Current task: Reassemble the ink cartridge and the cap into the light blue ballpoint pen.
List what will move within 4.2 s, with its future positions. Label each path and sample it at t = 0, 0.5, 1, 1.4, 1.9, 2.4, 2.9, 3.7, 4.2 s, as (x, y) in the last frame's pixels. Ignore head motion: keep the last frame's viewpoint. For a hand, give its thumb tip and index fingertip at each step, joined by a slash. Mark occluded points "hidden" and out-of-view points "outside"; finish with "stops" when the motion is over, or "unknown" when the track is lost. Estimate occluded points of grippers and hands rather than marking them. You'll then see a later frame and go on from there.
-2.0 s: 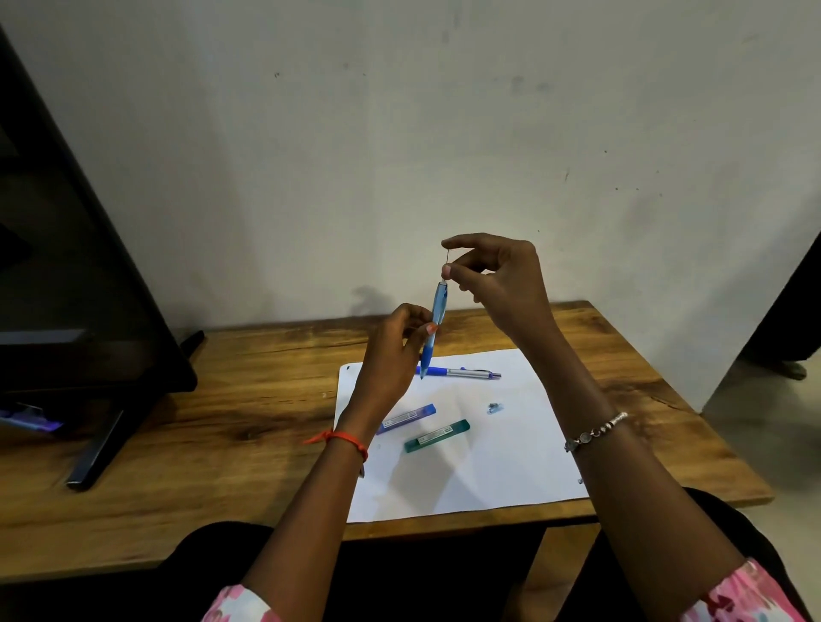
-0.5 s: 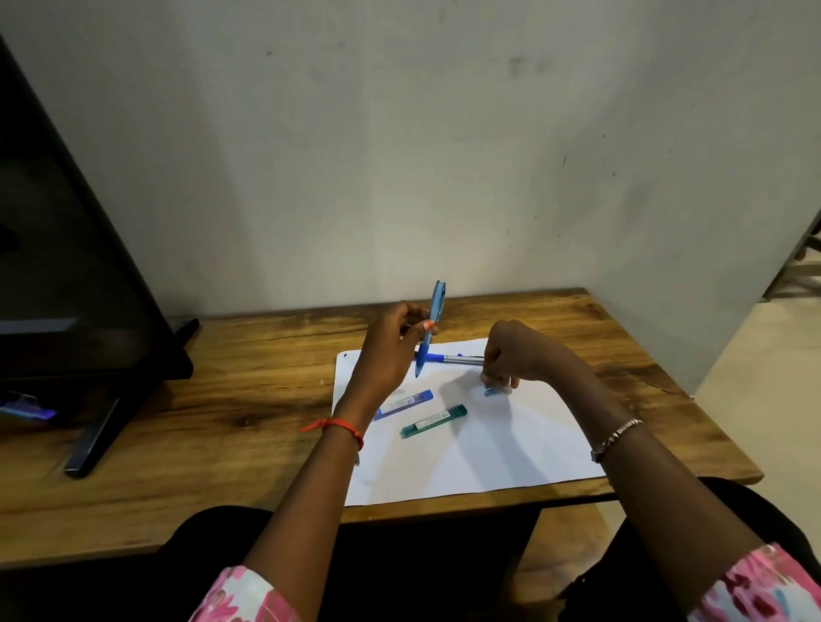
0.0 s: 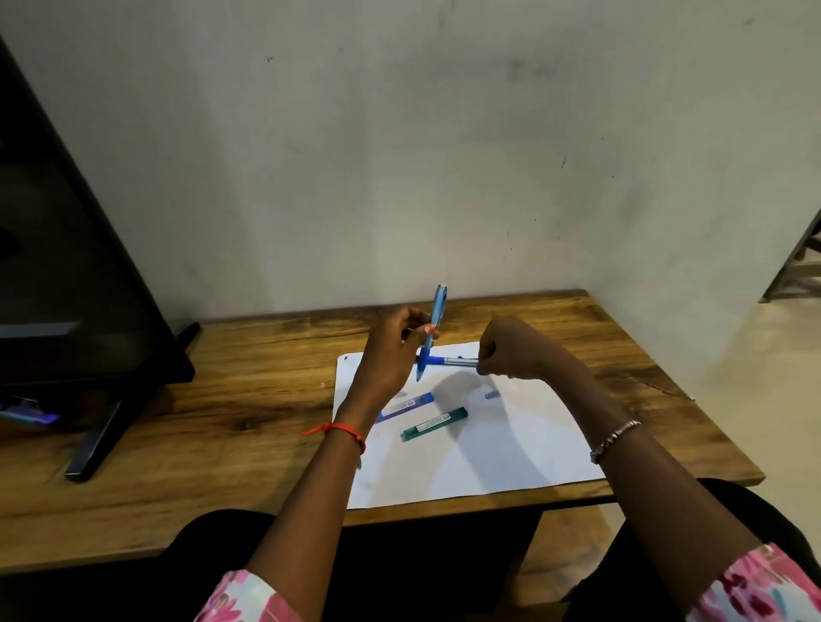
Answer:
small end plug: (472, 334) (454, 276) (449, 285) (448, 286) (450, 290) (440, 283) (434, 278) hidden hidden
translucent blue pen cap: (493, 395) (493, 395) (493, 395) (493, 395) (493, 395) (493, 395) (477, 354) (447, 274) (441, 280)
right hand: (481, 364)/(483, 364) (462, 275)/(455, 266) (454, 283)/(448, 274) (453, 287)/(445, 279) (456, 290)/(447, 281) (463, 325)/(456, 323) (493, 389)/(483, 390) (452, 267)/(450, 256) (448, 274)/(442, 265)

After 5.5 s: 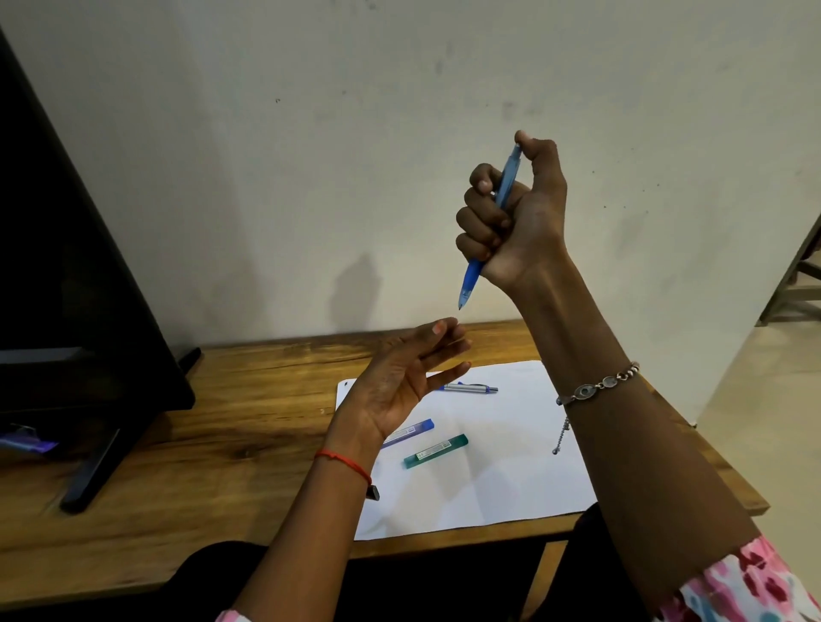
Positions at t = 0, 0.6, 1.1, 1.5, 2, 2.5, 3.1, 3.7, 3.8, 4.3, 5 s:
light blue pen: (490, 226) (489, 233) (485, 238) (485, 241) (484, 245) (480, 257) (477, 259) (479, 255) (482, 257) (486, 257) (482, 264)
translucent blue pen cap: (517, 150) (509, 157) (503, 164) (507, 166) (505, 171) (499, 193) (491, 195) (498, 191) (501, 193) (506, 193) (506, 206)
left hand: (442, 328)/(461, 327) (447, 333)/(466, 333) (448, 330)/(467, 333) (448, 330)/(468, 333) (451, 334)/(469, 336) (447, 334)/(466, 340) (447, 339)/(466, 344) (448, 338)/(468, 343) (449, 339)/(469, 344) (452, 342)/(471, 347) (445, 329)/(461, 332)
right hand: (512, 143)/(492, 197) (507, 147)/(484, 203) (499, 153)/(478, 208) (502, 157)/(481, 213) (500, 159)/(472, 216) (493, 181)/(472, 229) (485, 184)/(465, 234) (493, 179)/(473, 229) (496, 178)/(477, 228) (501, 179)/(480, 227) (506, 188)/(471, 238)

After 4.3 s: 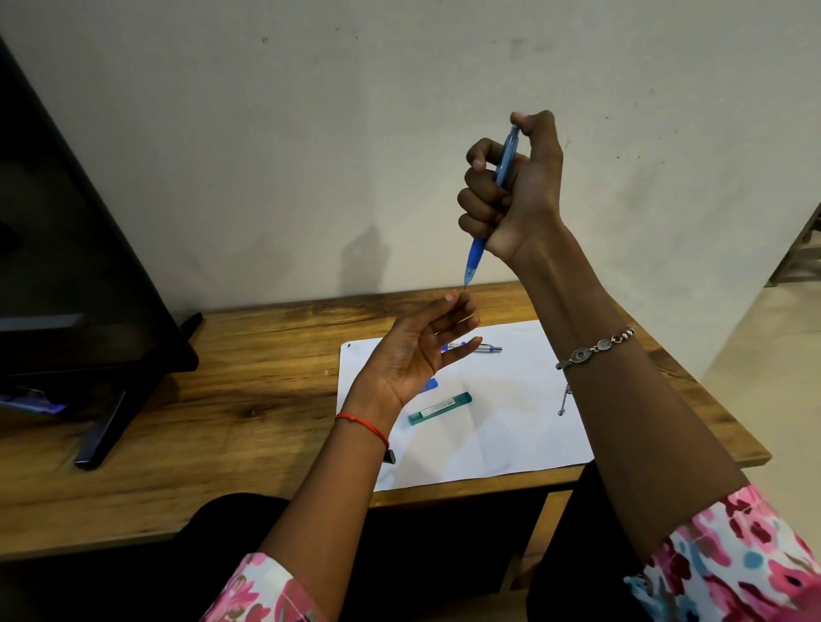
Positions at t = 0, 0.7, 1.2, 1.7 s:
light blue pen: (491, 207) (487, 215) (434, 278) (433, 343)
left hand: (455, 299)/(475, 303) (448, 285)/(465, 288) (392, 299)/(397, 304) (374, 325)/(383, 339)
right hand: (508, 120)/(485, 172) (513, 131)/(476, 186) (469, 257)/(460, 264) (465, 349)/(462, 338)

